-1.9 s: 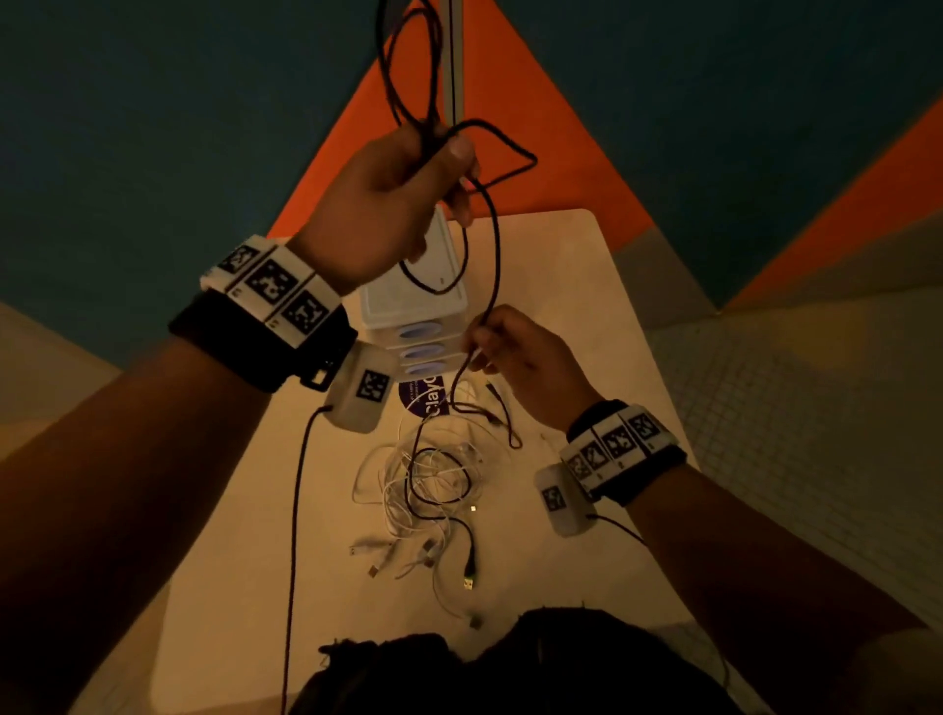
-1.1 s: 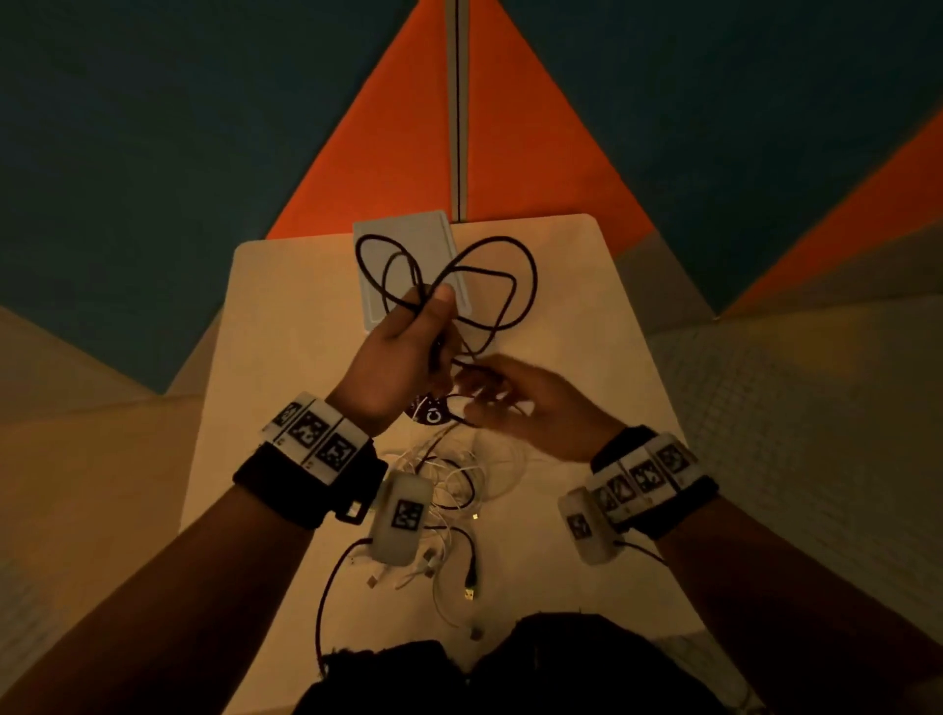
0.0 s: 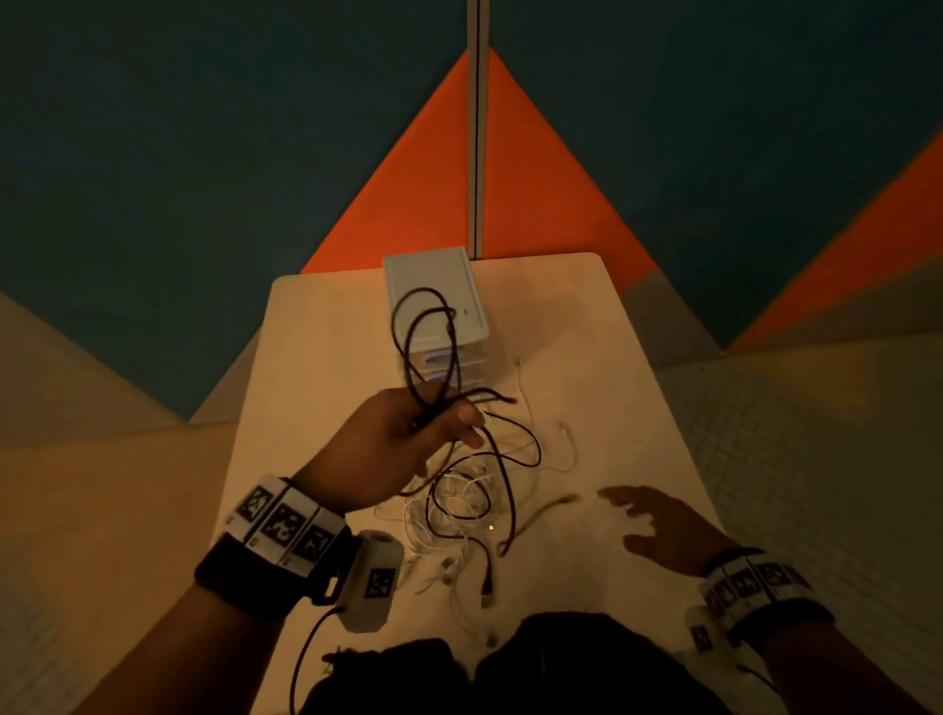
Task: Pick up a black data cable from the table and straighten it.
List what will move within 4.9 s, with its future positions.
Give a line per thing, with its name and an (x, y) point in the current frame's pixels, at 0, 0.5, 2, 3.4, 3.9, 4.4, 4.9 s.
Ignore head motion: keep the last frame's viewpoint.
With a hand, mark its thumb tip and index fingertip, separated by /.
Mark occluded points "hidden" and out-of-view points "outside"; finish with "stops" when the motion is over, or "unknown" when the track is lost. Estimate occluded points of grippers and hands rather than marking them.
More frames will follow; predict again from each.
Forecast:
black cable with gold plugs: (446, 380) (440, 378) (474, 425) (559, 540) (537, 511) (544, 547) (548, 658)
left hand: (468, 405)/(480, 418) (470, 380)/(489, 387) (454, 409)/(456, 459) (471, 384)/(518, 376) (266, 338)/(322, 376) (204, 341)/(262, 376) (387, 407)/(428, 447)
right hand: (622, 541)/(600, 500) (484, 451)/(473, 462) (529, 448)/(526, 381) (524, 446)/(514, 461) (572, 516)/(570, 524) (630, 586)/(659, 605) (591, 547)/(616, 576)

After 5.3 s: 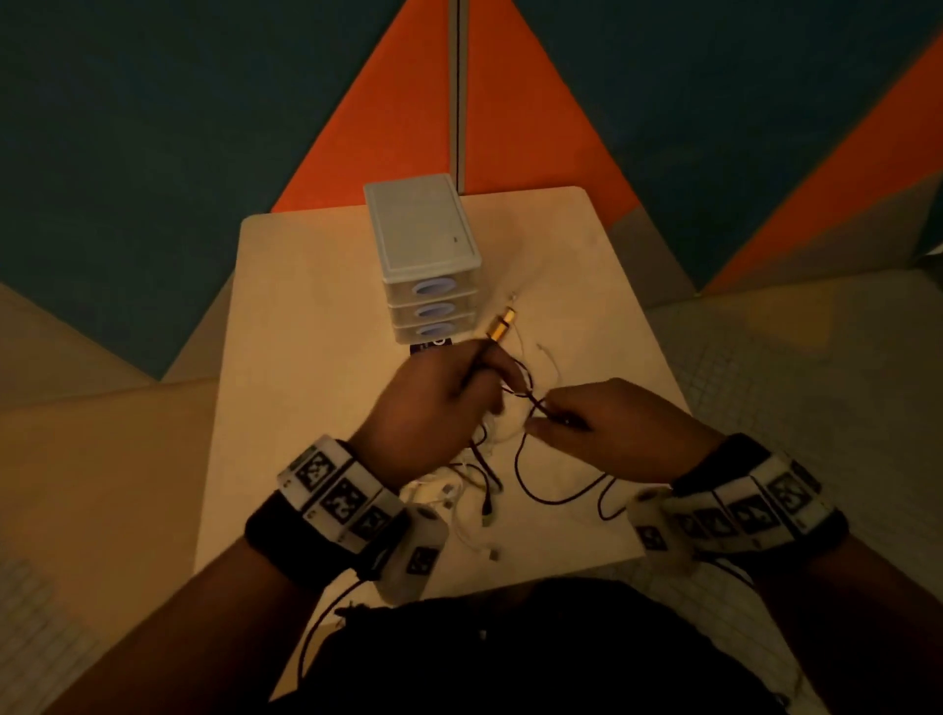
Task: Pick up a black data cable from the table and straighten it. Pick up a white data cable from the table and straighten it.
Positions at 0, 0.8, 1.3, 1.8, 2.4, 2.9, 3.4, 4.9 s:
black cable with gold plugs: (538, 427) (471, 424) (447, 464) (493, 442) (531, 408) (478, 336) (405, 478) (466, 498)
left hand: (487, 370)/(520, 381) (325, 294)/(361, 311) (344, 387)/(375, 407) (456, 405)/(477, 401) (513, 374)/(493, 410) (406, 316)/(390, 351) (402, 346)/(436, 386) (370, 352)/(404, 386)
right hand: (528, 423)/(566, 441) (638, 512)/(657, 553) (604, 584)/(640, 608) (526, 459)/(545, 490) (560, 401)/(561, 414) (650, 498)/(669, 537) (669, 640)/(674, 602) (495, 339)/(492, 328)

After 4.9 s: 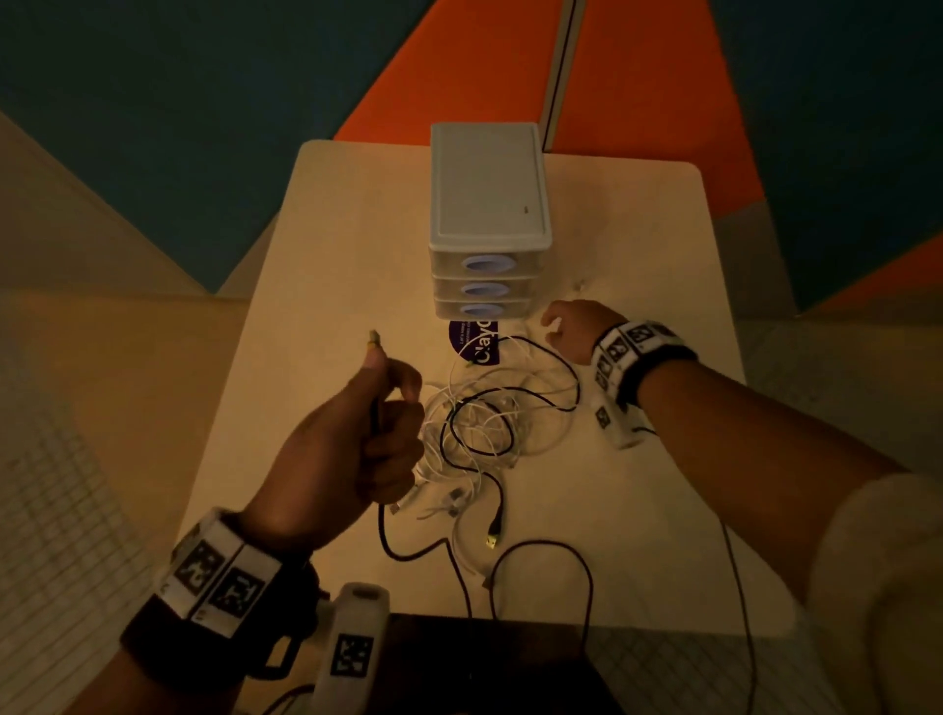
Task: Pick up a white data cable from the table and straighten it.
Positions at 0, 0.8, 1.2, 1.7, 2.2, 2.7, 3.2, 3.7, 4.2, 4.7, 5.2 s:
black cable with gold plugs: (457, 575) (462, 513) (475, 546) (489, 583) (490, 544) (496, 546) (491, 549) (463, 548) (467, 549) (482, 525) (484, 535)
black cable with green plug: (486, 416) (500, 371) (534, 338) (684, 393) (532, 374) (525, 369) (491, 349) (548, 268) (523, 322) (495, 255) (525, 268)
left hand: (377, 351)/(411, 405) (394, 330)/(429, 377) (451, 331)/(466, 355) (563, 337)/(565, 362) (464, 243)/(493, 297) (414, 204)/(468, 255) (378, 211)/(414, 275) (475, 317)/(457, 361) (518, 326)/(493, 352) (439, 203)/(451, 255) (485, 236)/(472, 271)
right hand: (548, 336)/(547, 322) (552, 320)/(560, 325) (583, 302)/(576, 303) (589, 210)/(571, 204) (506, 412)/(503, 390) (526, 428)/(517, 402) (500, 378)/(500, 373) (525, 347)/(532, 333) (525, 327)/(540, 297) (521, 426)/(519, 415) (493, 357)/(494, 351)

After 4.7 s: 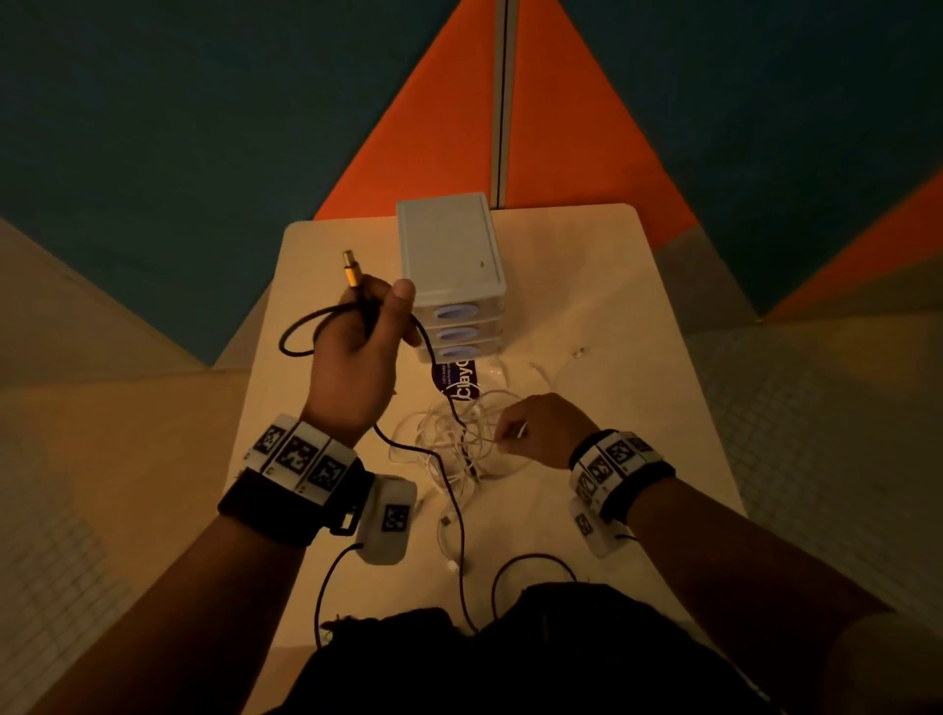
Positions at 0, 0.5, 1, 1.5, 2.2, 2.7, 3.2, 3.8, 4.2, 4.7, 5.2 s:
black cable with gold plugs: (460, 523) (459, 527) (449, 554) (450, 549) (440, 532) (431, 544) (418, 560) (419, 558) (431, 551) (436, 514) (425, 523)
black cable with green plug: (413, 327) (445, 326) (429, 391) (441, 308) (434, 289) (430, 341) (504, 477) (506, 421) (496, 396) (487, 360) (525, 393)
left hand: (399, 280)/(412, 316) (433, 301)/(428, 327) (466, 371)/(452, 378) (460, 382)/(442, 408) (466, 342)/(457, 375) (470, 361)/(433, 427) (474, 383)/(467, 440) (457, 325)/(474, 342) (447, 296)/(492, 315) (378, 211)/(410, 239) (261, 198)/(304, 233)
right hand: (500, 449)/(497, 439) (465, 391)/(466, 387) (460, 361)/(469, 352) (491, 326)/(503, 326) (471, 312)/(476, 305) (538, 324)/(543, 316) (554, 252)/(523, 279) (501, 331)/(538, 336) (514, 347)/(533, 340) (488, 400)/(475, 399) (589, 447)/(602, 438)

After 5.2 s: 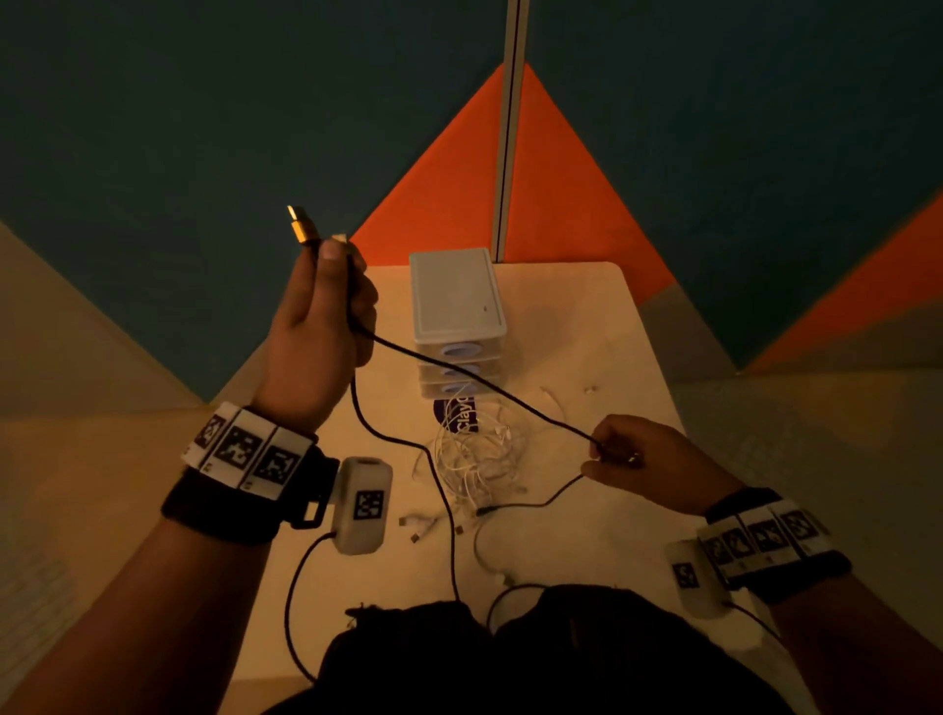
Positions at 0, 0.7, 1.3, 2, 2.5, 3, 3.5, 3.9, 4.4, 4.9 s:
black cable with gold plugs: (448, 513) (453, 556) (441, 578) (444, 580) (458, 544) (469, 566) (465, 563) (452, 562) (447, 569) (447, 573)
black cable with green plug: (530, 410) (592, 412) (496, 525) (456, 551) (490, 532) (470, 524) (452, 534) (452, 539) (431, 551) (427, 553)
left hand: (334, 243)/(364, 270) (465, 334)/(466, 358) (439, 362)/(449, 387) (441, 379)/(453, 407) (462, 365)/(459, 396) (443, 363)/(475, 400) (506, 423)/(502, 465) (478, 428)/(484, 451) (437, 426)/(454, 453) (438, 428)/(455, 456)
right hand: (584, 467)/(595, 459) (668, 432)/(666, 461) outside/(586, 674) (553, 639)/(555, 635) (510, 529)/(500, 488) (462, 480)/(463, 520) (498, 413)/(483, 366) (463, 411)/(452, 368) (496, 570)/(511, 559) (504, 551)/(508, 540)

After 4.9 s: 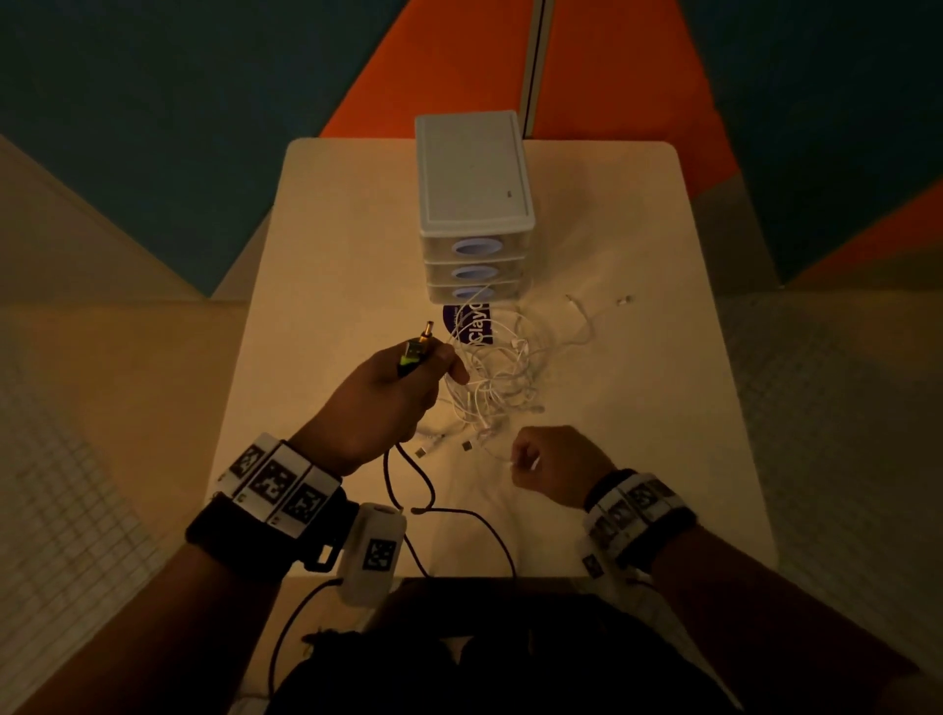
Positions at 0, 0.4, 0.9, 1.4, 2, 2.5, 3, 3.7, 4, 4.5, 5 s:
black cable with gold plugs: (449, 512) (459, 504) (452, 476) (420, 477) (437, 457) (421, 457) (441, 468) (434, 456) (432, 458) (422, 473) (445, 473)
black cable with green plug: (427, 489) (462, 470) (432, 453) (398, 419) (424, 389) (393, 385) (402, 446) (422, 389) (417, 384) (368, 488) (381, 481)
tangled white data cables: (495, 380) (502, 380) (481, 373) (485, 338) (492, 339) (514, 328) (496, 360) (479, 352) (478, 353) (486, 341) (494, 353)
left hand: (443, 344)/(463, 379) (508, 330)/(526, 330) (442, 222)/(482, 256) (439, 240)/(448, 245) (427, 182)/(442, 208) (410, 188)/(416, 243) (506, 269)/(483, 300) (451, 216)/(445, 255) (400, 163)/(408, 223) (452, 247)/(432, 279) (489, 281)/(480, 316)
right hand: (514, 474)/(518, 462) (529, 310)/(523, 303) (477, 354)/(472, 350) (481, 268)/(479, 276) (485, 336)/(486, 340) (510, 292)/(509, 297) (472, 325)/(465, 315) (479, 339)/(479, 340) (484, 339)/(486, 342) (501, 295)/(493, 313) (489, 315)/(480, 316)

